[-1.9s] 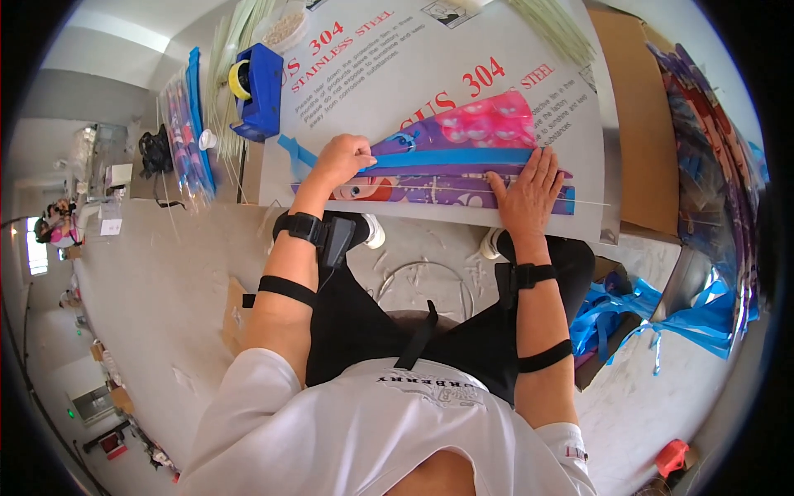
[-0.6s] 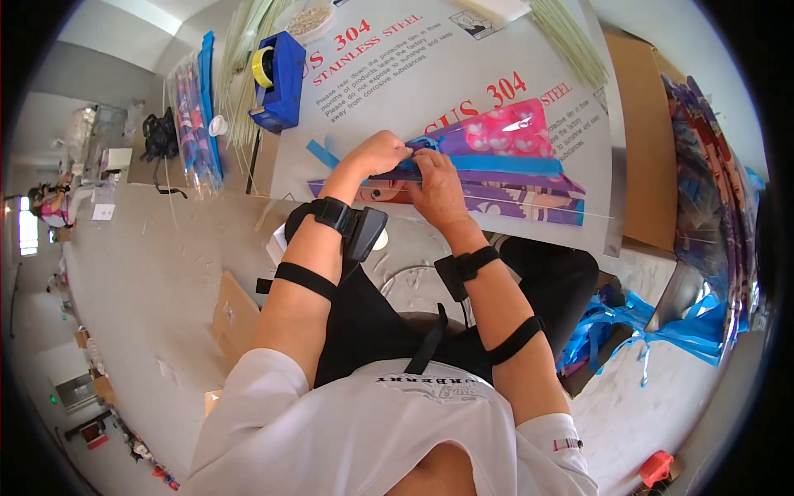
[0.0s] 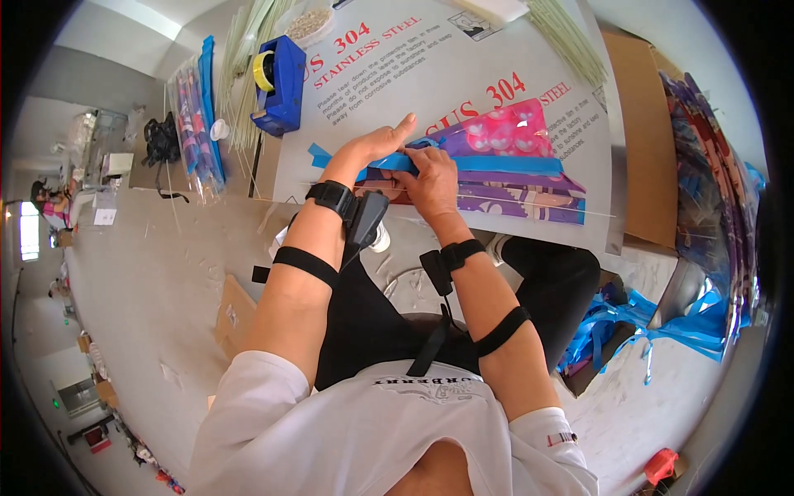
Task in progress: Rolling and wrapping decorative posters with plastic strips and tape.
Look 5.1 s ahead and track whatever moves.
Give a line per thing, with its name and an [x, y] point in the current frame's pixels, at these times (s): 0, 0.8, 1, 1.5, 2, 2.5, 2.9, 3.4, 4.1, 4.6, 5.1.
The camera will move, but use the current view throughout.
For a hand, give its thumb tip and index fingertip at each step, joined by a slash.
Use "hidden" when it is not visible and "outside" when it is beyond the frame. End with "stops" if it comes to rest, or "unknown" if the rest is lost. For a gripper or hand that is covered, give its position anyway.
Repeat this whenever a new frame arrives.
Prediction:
purple and pink printed poster: [469, 165] [484, 161] [477, 160] [474, 160] stops
blue plastic strip: [465, 162] [453, 152] [471, 162] [482, 163] [475, 161] [476, 160] [473, 164] stops
left hand: [416, 113]/[402, 145] [411, 113]/[398, 165] [416, 120]/[400, 168] [411, 172]/[396, 170] stops
right hand: [396, 174]/[406, 153] [462, 149]/[462, 144] [511, 162]/[511, 159] [559, 167]/[565, 158] [515, 156]/[518, 146] [514, 146]/[511, 140] [515, 160]/[519, 159] [512, 182]/[517, 173] [516, 169]/[518, 160] [521, 152]/[523, 151] [521, 160]/[524, 151]

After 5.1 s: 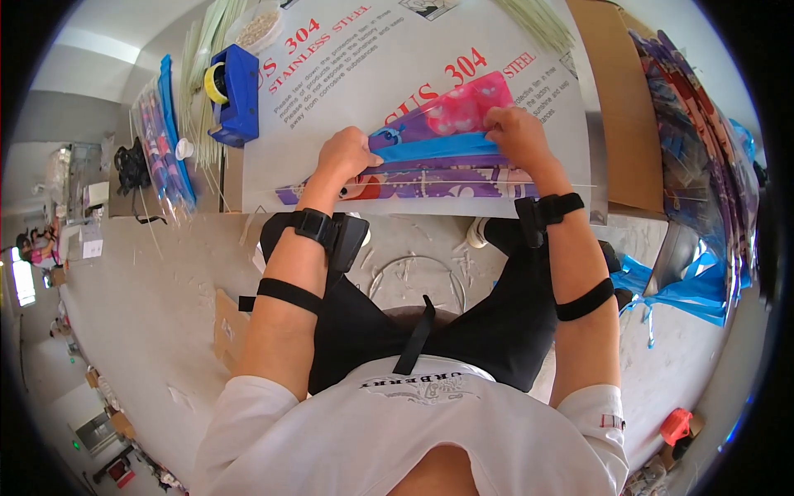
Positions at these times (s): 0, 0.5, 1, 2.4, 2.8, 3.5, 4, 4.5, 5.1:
purple and pink printed poster: [437, 144] [440, 144] [442, 146] [436, 137] [433, 133] [426, 154] [425, 153] [416, 144] [408, 94]
left hand: [378, 165]/[361, 161] [376, 163]/[361, 158] [382, 174]/[377, 157] [397, 185]/[392, 146] [345, 167]/[343, 149] [428, 187]/[432, 145] [432, 176]/[432, 143] [425, 153]/[429, 134] [444, 158]/[446, 153]
right hand: [491, 137]/[494, 128] [495, 148]/[485, 133] [500, 189]/[498, 150] [479, 181]/[479, 138] [524, 152]/[519, 135] [531, 149]/[550, 142] [489, 141]/[484, 128] [485, 150]/[486, 136] [439, 147]/[443, 149]

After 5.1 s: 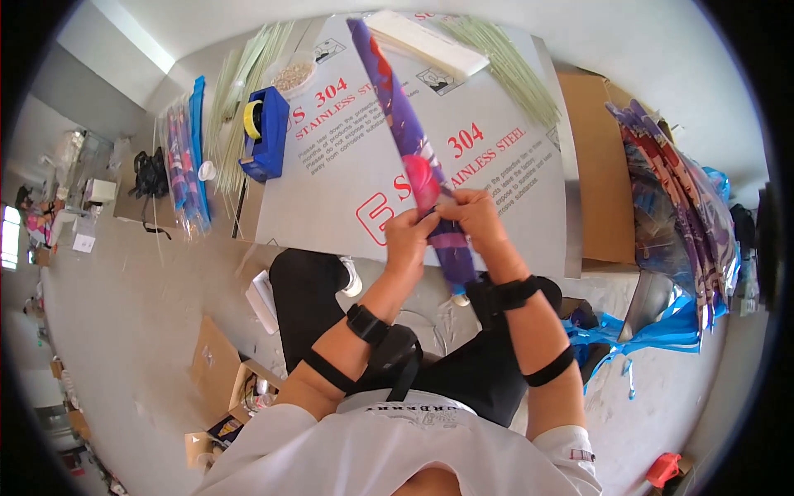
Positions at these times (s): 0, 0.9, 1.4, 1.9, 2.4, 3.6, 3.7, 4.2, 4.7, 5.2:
purple and pink printed poster: [416, 161] [373, 169] [374, 171] [385, 164] [374, 170] [322, 255] [324, 263] [323, 329] [326, 321] [331, 319]
clear plastic sleeve: hidden [425, 39] [432, 31] [458, 37] [483, 40] [518, 207] [506, 214] [506, 223] [511, 220] [511, 206]
left hand: [440, 218]/[442, 214] [383, 231]/[384, 224] [384, 228]/[386, 223] [387, 227]/[389, 220] [384, 226]/[385, 224] [282, 333]/[280, 328] [277, 339]/[274, 334] [239, 376]/[238, 368] [248, 369]/[247, 363] [256, 367]/[257, 362]
right hand: [437, 209]/[440, 211] [467, 74]/[471, 72] [481, 61]/[482, 63] [482, 77]/[490, 79] [514, 66]/[507, 74] [510, 222]/[540, 205] [482, 244]/[501, 223] [453, 257]/[464, 245] [451, 261]/[463, 243] [455, 250]/[463, 238]

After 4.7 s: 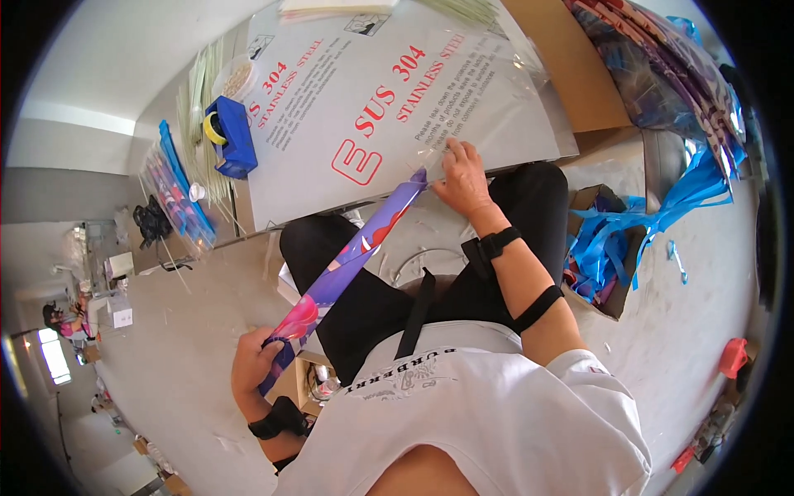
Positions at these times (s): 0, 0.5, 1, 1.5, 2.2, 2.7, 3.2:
purple and pink printed poster: [339, 275] [341, 271] [359, 232] [237, 112] [335, 141] [306, 131] [329, 105]
clear plastic sleeve: [484, 118] [478, 104] [427, 128] [220, 80] [322, 122] [298, 125] [328, 105]
left hand: [279, 346]/[277, 341] [285, 341]/[285, 336] [314, 318]/[310, 313] [286, 176]/[287, 182] [408, 251]/[417, 251] [394, 220]/[402, 229] [399, 200]/[396, 207]
right hand: [441, 178]/[447, 157] [442, 167]/[444, 153] [363, 252]/[364, 242] [284, 183]/[275, 165] [358, 161]/[353, 154] [355, 195]/[347, 181] [381, 180]/[375, 171]

